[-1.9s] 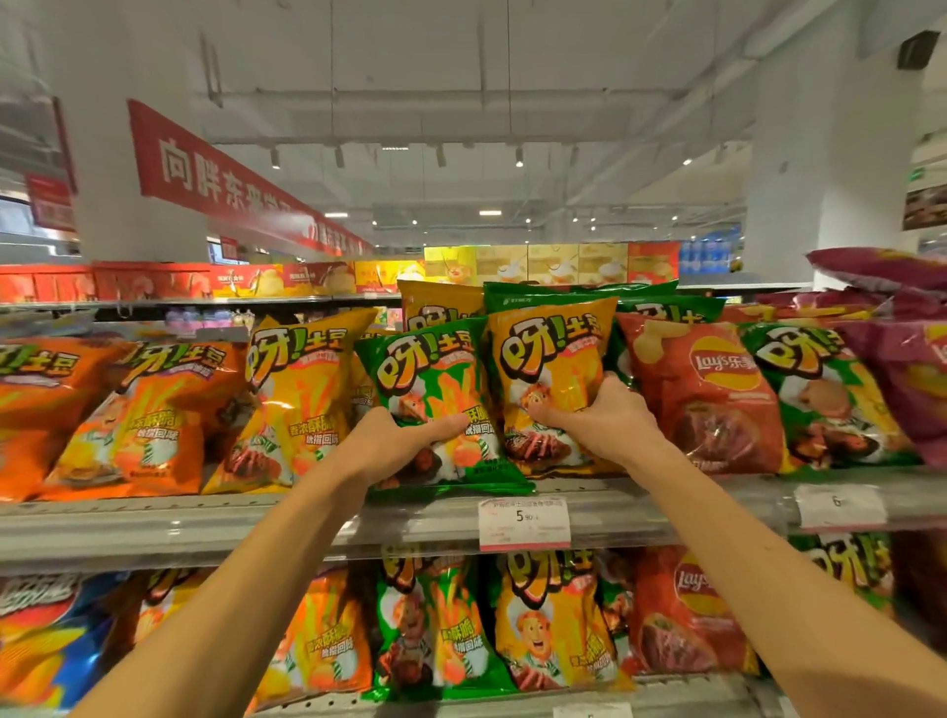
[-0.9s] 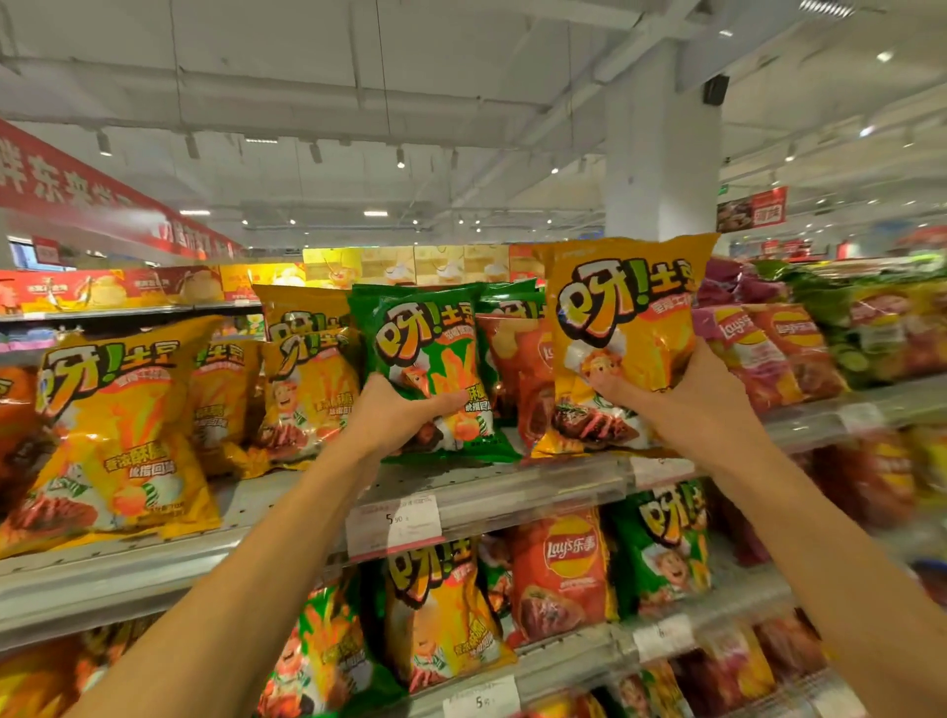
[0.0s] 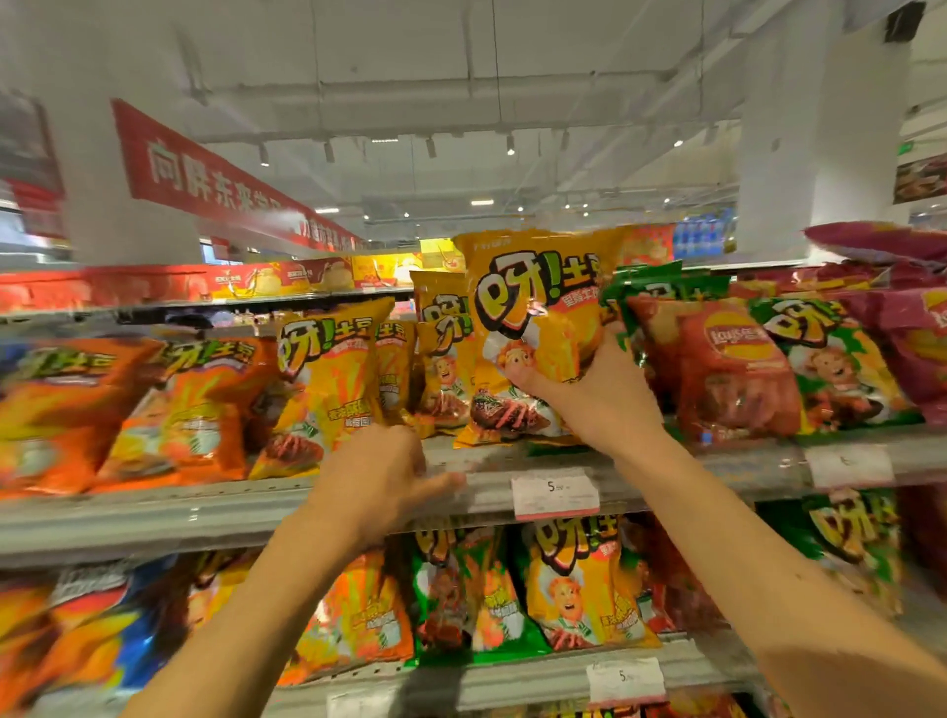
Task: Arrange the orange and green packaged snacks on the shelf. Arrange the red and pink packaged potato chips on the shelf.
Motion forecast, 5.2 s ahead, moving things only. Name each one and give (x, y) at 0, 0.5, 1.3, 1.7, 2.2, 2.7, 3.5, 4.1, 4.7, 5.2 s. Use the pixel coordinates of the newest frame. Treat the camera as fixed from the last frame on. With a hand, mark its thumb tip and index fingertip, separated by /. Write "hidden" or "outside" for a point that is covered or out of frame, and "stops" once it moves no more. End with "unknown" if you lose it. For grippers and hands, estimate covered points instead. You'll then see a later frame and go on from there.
yellow Ya! potato sticks bag: (536, 335) (461, 381) (435, 383) stops
red Lay's chip bag: (725, 370) (725, 370) (725, 370) (858, 351) (823, 355) (877, 325) (847, 342) (841, 348) (836, 354) (836, 354)
green Ya! potato sticks bag: (823, 363) (823, 363) (823, 363) (823, 363) (828, 361) (804, 358) outside outside (780, 329) (706, 357)
left hand: (467, 468)/(401, 488) (423, 463)/(406, 463) (652, 396)/(630, 407) (794, 366)/(671, 352) (807, 364)/(678, 373) (835, 345)/(734, 322) (875, 350)/(743, 327) (897, 374)/(759, 345) (725, 435)/(694, 444) (712, 442)/(694, 430)
right hand: (502, 365)/(562, 328) (425, 400)/(482, 375) (712, 355)/(717, 355) (895, 358)/(903, 359) (800, 376)/(836, 382) (793, 377)/(790, 368) outside outside (783, 352)/(803, 330) (690, 377)/(728, 367)

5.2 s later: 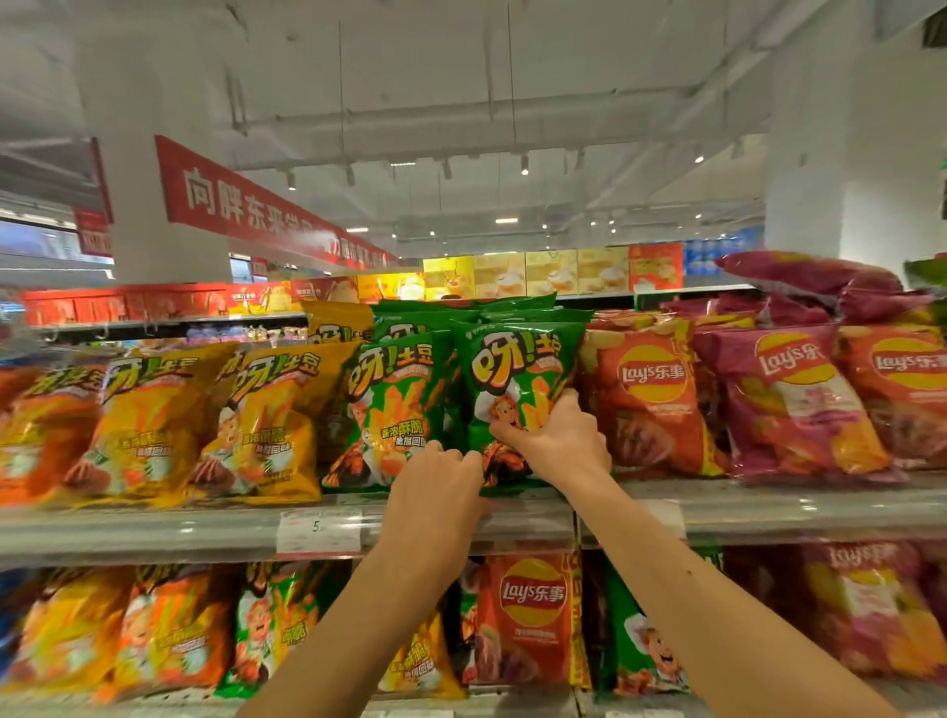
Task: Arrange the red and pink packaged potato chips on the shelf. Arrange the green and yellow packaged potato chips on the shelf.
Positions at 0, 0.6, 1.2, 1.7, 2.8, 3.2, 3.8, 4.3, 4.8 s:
pink Lay's chip bag: (793, 400) (793, 400) (782, 399) (775, 402) (831, 380) (863, 389) (882, 390) (899, 391) (899, 391)
red Lay's chip bag: (903, 394) (903, 394) (903, 394) (906, 394) outside outside outside (763, 396) (770, 397)
left hand: (493, 488)/(471, 475) (583, 454)/(556, 459) (875, 416)/(732, 396) (894, 414)/(710, 395) (930, 402)/(780, 374) outside/(786, 381) (872, 434)/(810, 451) (779, 476)/(740, 473) (801, 468)/(758, 469)
right hand: (489, 419)/(551, 408) (556, 415)/(593, 384) outside (888, 413)/(872, 406) outside outside (945, 398)/outside (759, 421)/(790, 401) (784, 423)/(801, 402)

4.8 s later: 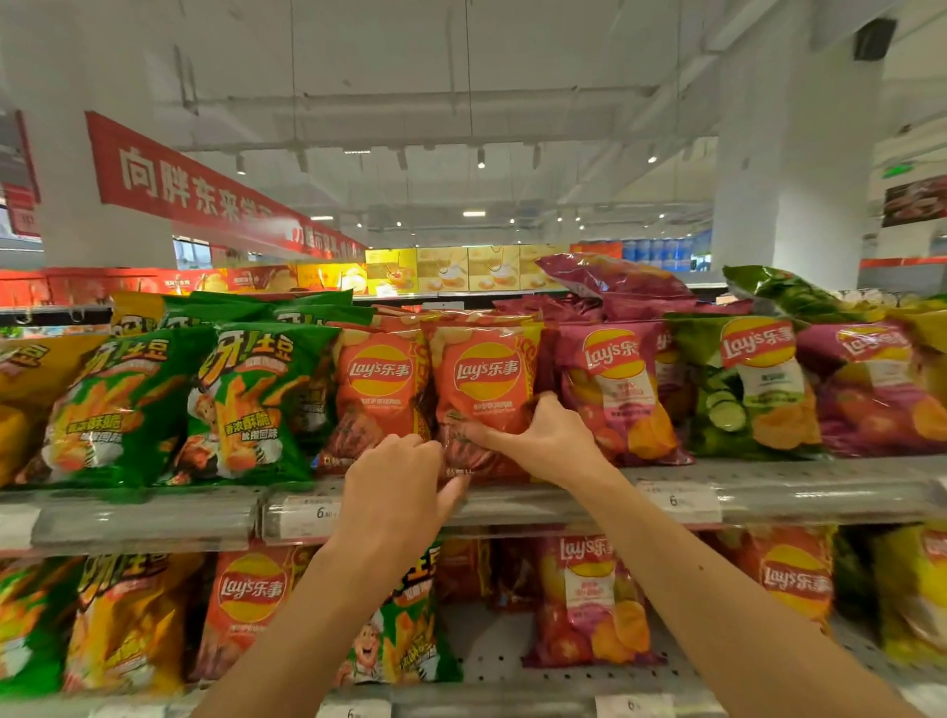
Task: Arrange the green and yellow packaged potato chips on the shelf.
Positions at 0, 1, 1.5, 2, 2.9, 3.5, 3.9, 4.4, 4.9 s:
green Lay's cucumber chip bag: (749, 385) (758, 384) (769, 385) (790, 367) (867, 379) stops
pink Lay's chip bag: (876, 388) (865, 387) (840, 387) (938, 352) outside (753, 351) (707, 385) (725, 384) (699, 392)
left hand: (474, 466)/(444, 467) (847, 394)/(684, 365) (823, 404)/(749, 393) (858, 382)/(751, 380) (873, 374)/(830, 419) (774, 473)/(729, 478) (765, 466)/(725, 470) (828, 439)/(789, 458) outside
right hand: (461, 423)/(533, 402) (893, 400)/(900, 378) (846, 409)/(850, 392) (937, 382)/outside outside (775, 380)/(803, 350) (722, 409)/(747, 382) (795, 401)/(779, 379) outside

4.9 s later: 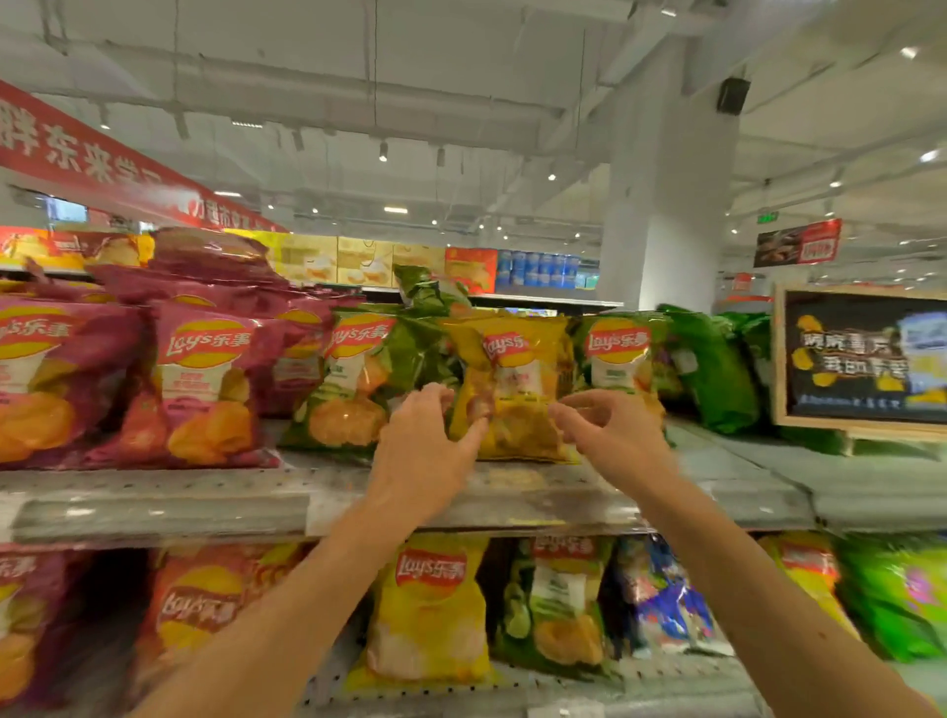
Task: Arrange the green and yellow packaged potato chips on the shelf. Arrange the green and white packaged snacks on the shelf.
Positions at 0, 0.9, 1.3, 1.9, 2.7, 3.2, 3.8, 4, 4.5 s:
yellow Lay's chip bag: (513, 385) (516, 385) (573, 374) (585, 378) (594, 380) (594, 380) (594, 380) hidden hidden
green Lay's cucumber chip bag: (621, 370) (617, 375) (719, 364) (726, 372) (487, 382) (495, 379) (685, 385) hidden hidden
left hand: (487, 417)/(455, 393) (552, 402)/(472, 383) (608, 391)/(530, 366) (602, 394)/(532, 378) (518, 475)/(490, 479) (523, 469)/(497, 474) outside outside outside
right hand: (548, 398)/(552, 404) (597, 400)/(611, 389) (699, 388)/(717, 370) (701, 400)/(711, 375) (459, 405)/(488, 391) (487, 409)/(515, 396) outside outside outside

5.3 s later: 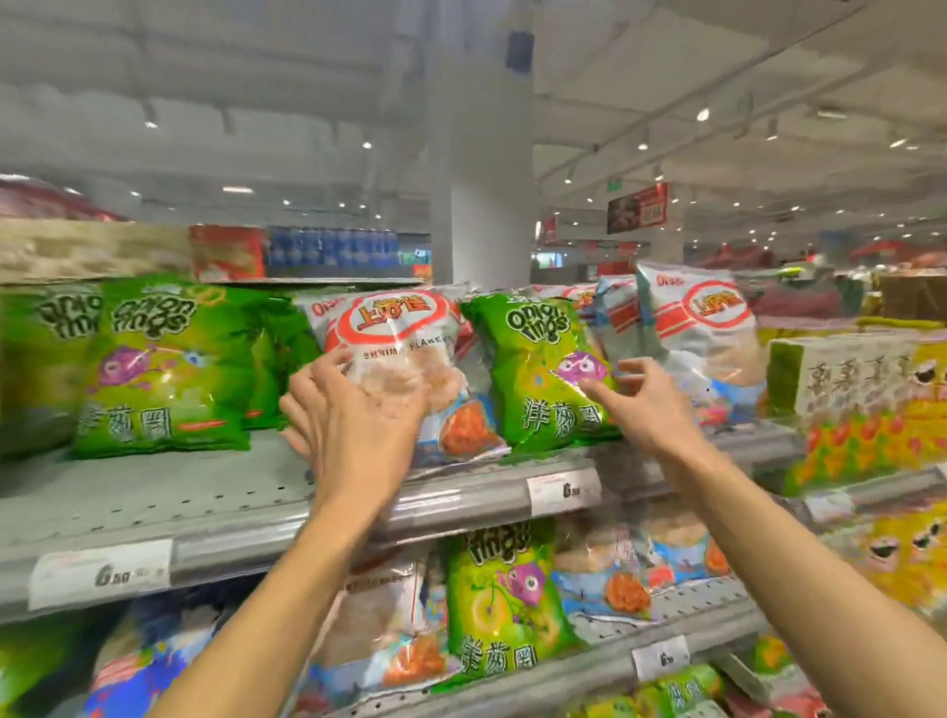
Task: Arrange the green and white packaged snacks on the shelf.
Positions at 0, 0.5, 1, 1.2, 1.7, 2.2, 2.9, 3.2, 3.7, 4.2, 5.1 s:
white Oishi shrimp flakes bag: (402, 378) (413, 378) (426, 333) (469, 334) (540, 361) (544, 361) stops
green onion rings bag: (545, 370) (559, 370) (602, 321) (680, 319) (720, 362) (527, 332) (393, 380) stops
white Oishi shrimp flakes bag: (382, 629) (382, 629) (382, 629) (382, 629) (382, 629) (382, 629) (382, 629) (382, 629) (382, 629) (382, 629) (365, 615)
left hand: (426, 385)/(345, 356) (423, 418)/(402, 422) (456, 374)/(384, 362) (491, 375)/(438, 361) (585, 382)/(515, 381) (421, 421)/(376, 459) (338, 487)/(287, 500) (368, 483)/(326, 471) (401, 668)/(378, 660) outside (380, 633)/(357, 620)
right hand: (574, 380)/(610, 368) (557, 384)/(561, 391) (592, 344)/(603, 342) (663, 342)/(681, 345) (724, 385)/(732, 367) (525, 357)/(545, 345) (386, 397)/(419, 398) (424, 406)/(469, 381) (576, 604)/(585, 589) (567, 682)/(582, 662) (493, 612)/(520, 579)

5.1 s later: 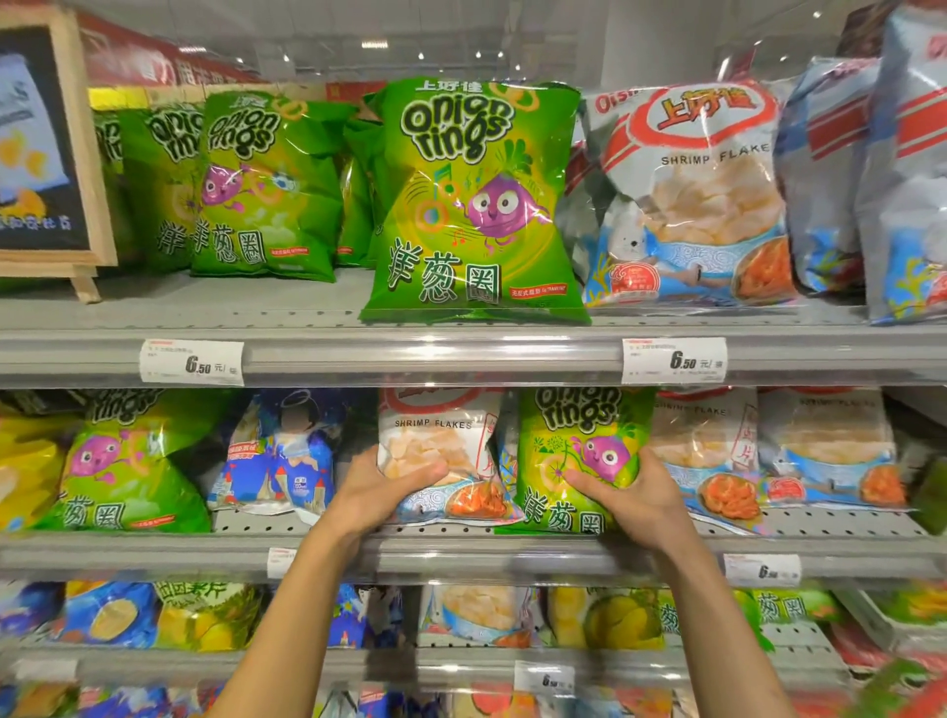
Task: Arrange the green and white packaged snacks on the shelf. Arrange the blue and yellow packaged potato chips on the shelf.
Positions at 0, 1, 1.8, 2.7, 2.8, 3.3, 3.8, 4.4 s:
white Oishi shrimp flakes bag: (440, 454) (564, 450) (616, 452) stops
green onion rings bag: (583, 459) (779, 532) (439, 487) (433, 458) stops
blue and white snack bag: (281, 454) (281, 454) (281, 454) (281, 454) (281, 454) (281, 454) (271, 448) (259, 450)
left hand: (446, 472)/(430, 457) (587, 482)/(543, 459) (293, 541)/(277, 536) (300, 543)/(277, 541) (300, 541)/(276, 541) (264, 529)/(255, 527) (91, 474)/(51, 451) (120, 483)/(108, 459)
right hand: (565, 480)/(602, 455) (753, 588)/(784, 561) (420, 525)/(467, 488) (415, 477)/(467, 449) (416, 478)/(468, 452) (382, 494)/(418, 460) (256, 447)/(298, 444) (241, 455)/(293, 440)

